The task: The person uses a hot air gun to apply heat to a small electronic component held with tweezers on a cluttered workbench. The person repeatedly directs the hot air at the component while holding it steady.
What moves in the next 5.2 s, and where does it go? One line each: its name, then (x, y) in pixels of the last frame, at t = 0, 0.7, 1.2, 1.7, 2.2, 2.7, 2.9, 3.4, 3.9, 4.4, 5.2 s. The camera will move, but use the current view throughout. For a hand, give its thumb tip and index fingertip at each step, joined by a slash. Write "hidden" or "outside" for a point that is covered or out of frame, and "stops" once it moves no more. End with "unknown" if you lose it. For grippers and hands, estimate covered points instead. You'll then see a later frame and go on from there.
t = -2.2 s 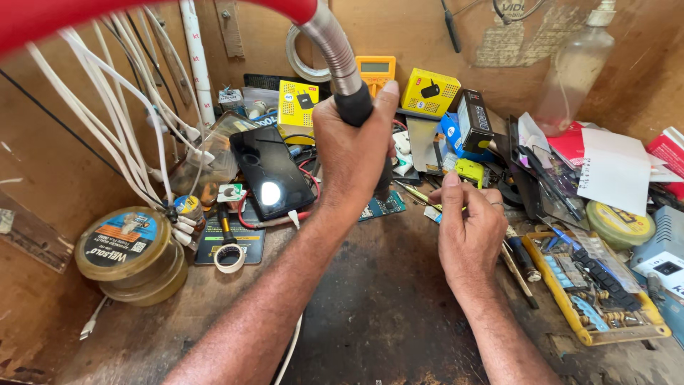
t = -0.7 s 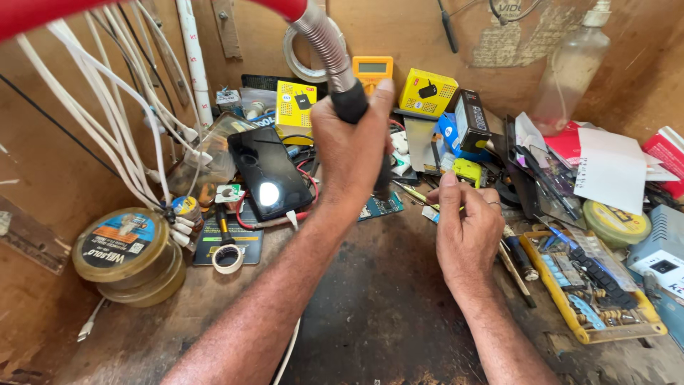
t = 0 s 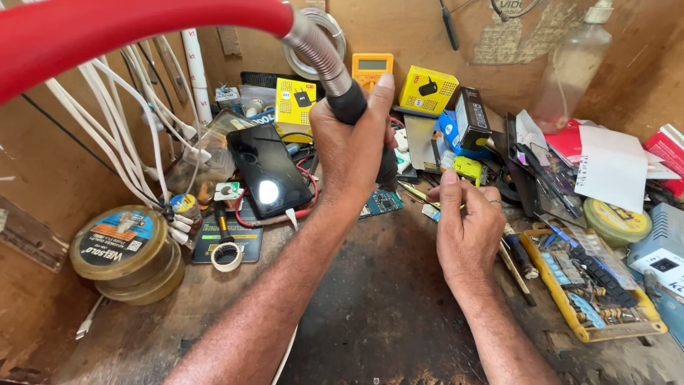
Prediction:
hot air gun with red hose: (347, 104) (337, 105) (348, 103) (355, 98) (356, 102) (355, 108) (348, 106) (352, 103) (359, 109) (358, 107) (364, 111)
left hand: (388, 82)/(388, 123) (371, 81)/(374, 118) (381, 79)/(384, 114) (393, 80)/(388, 119) (398, 86)/(389, 125) (398, 89)/(391, 128) (391, 86)/(389, 124) (393, 83)/(389, 123) (392, 80)/(390, 116) (390, 82)/(387, 120) (399, 86)/(393, 124)

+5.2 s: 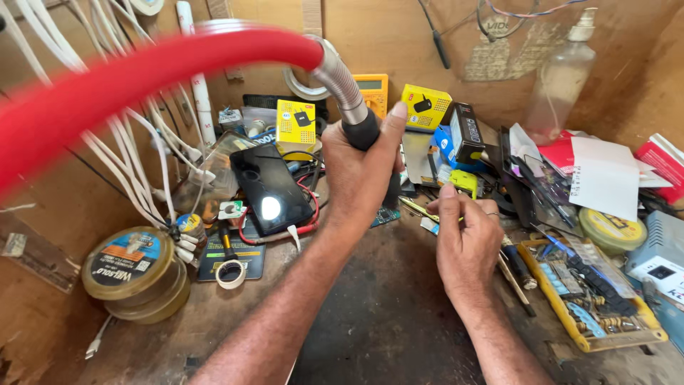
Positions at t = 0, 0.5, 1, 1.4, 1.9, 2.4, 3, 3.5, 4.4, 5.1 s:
hot air gun with red hose: (361, 130) (351, 129) (349, 128) (346, 129) (361, 136) (358, 130) (349, 132) (347, 127) (346, 124) (345, 130)
left hand: (394, 106)/(389, 142) (388, 109)/(385, 142) (388, 107)/(384, 140) (382, 104)/(383, 137) (392, 109)/(387, 140) (393, 111)/(390, 146) (380, 103)/(378, 138) (380, 101)/(382, 135) (386, 104)/(385, 138) (373, 102)/(374, 135)

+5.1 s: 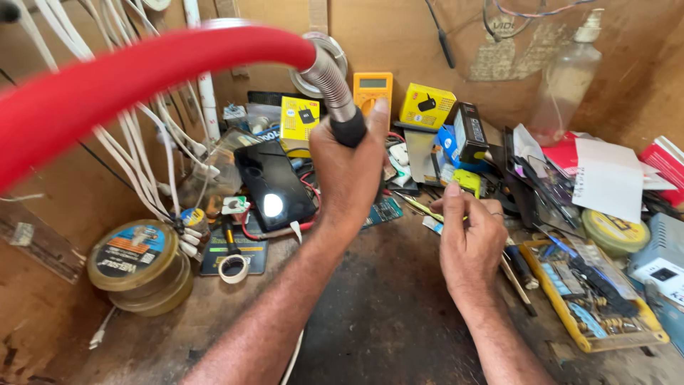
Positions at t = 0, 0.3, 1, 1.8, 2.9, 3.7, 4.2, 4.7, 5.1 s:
hot air gun with red hose: (348, 128) (341, 128) (363, 132) (315, 129) (321, 133) (379, 129) (382, 138) (368, 131) (373, 137)
small blue-green circuit board: (382, 213) (382, 213) (382, 213) (372, 222) (400, 223) stops
left hand: (377, 100)/(377, 134) (375, 99)/(376, 136) (397, 109)/(394, 145) (362, 100)/(355, 145) (370, 105)/(361, 150) (415, 107)/(413, 143) (426, 116)/(419, 148) (411, 111)/(409, 148) (415, 113)/(406, 148)
right hand: (450, 188)/(439, 204) (449, 188)/(437, 206) (449, 187)/(437, 203) (430, 215)/(428, 197) (418, 220)/(422, 192) (474, 199)/(490, 195) stops

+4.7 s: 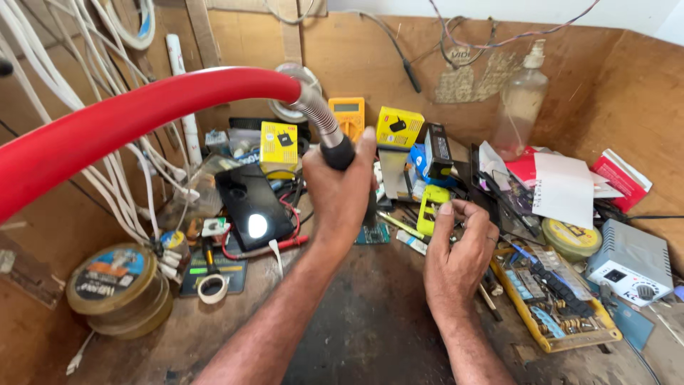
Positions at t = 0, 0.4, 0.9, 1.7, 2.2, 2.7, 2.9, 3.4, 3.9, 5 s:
left hand: (374, 134)/(375, 167) (377, 136)/(372, 167) (377, 134)/(374, 162) (363, 131)/(362, 160) (374, 130)/(372, 162) (380, 138)/(378, 167) (375, 136)/(371, 167) (372, 132)/(371, 160) stops

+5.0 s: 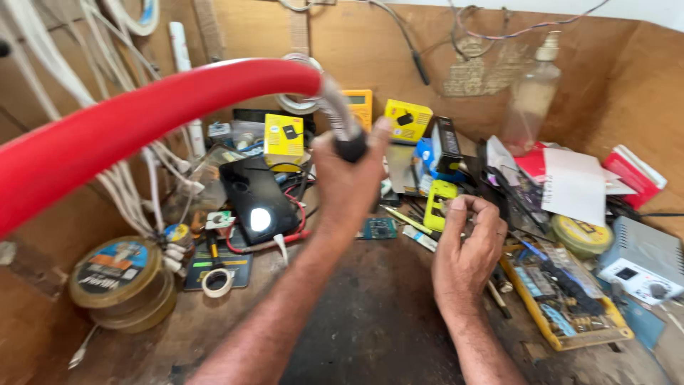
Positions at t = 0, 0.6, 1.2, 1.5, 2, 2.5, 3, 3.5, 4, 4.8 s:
hot air gun with red hose: (351, 145) (358, 146) (350, 143) (339, 146) (351, 153) (363, 148) (367, 157) (360, 150) (352, 139) (371, 147)
left hand: (383, 127)/(382, 156) (392, 129)/(387, 163) (386, 128)/(378, 161) (379, 130)/(372, 165) (391, 134)/(385, 166) (394, 132)/(392, 165) (400, 134)/(397, 167) (399, 131)/(392, 162) (386, 126)/(385, 160) (404, 129)/(398, 159)
right hand: (456, 203)/(460, 205) (454, 205)/(459, 206) (450, 205)/(445, 214) (432, 227)/(426, 213) (444, 217)/(443, 207) (447, 209)/(445, 209) (441, 205)/(445, 207) (442, 205)/(447, 208) (446, 203)/(447, 210) (448, 202)/(444, 213)

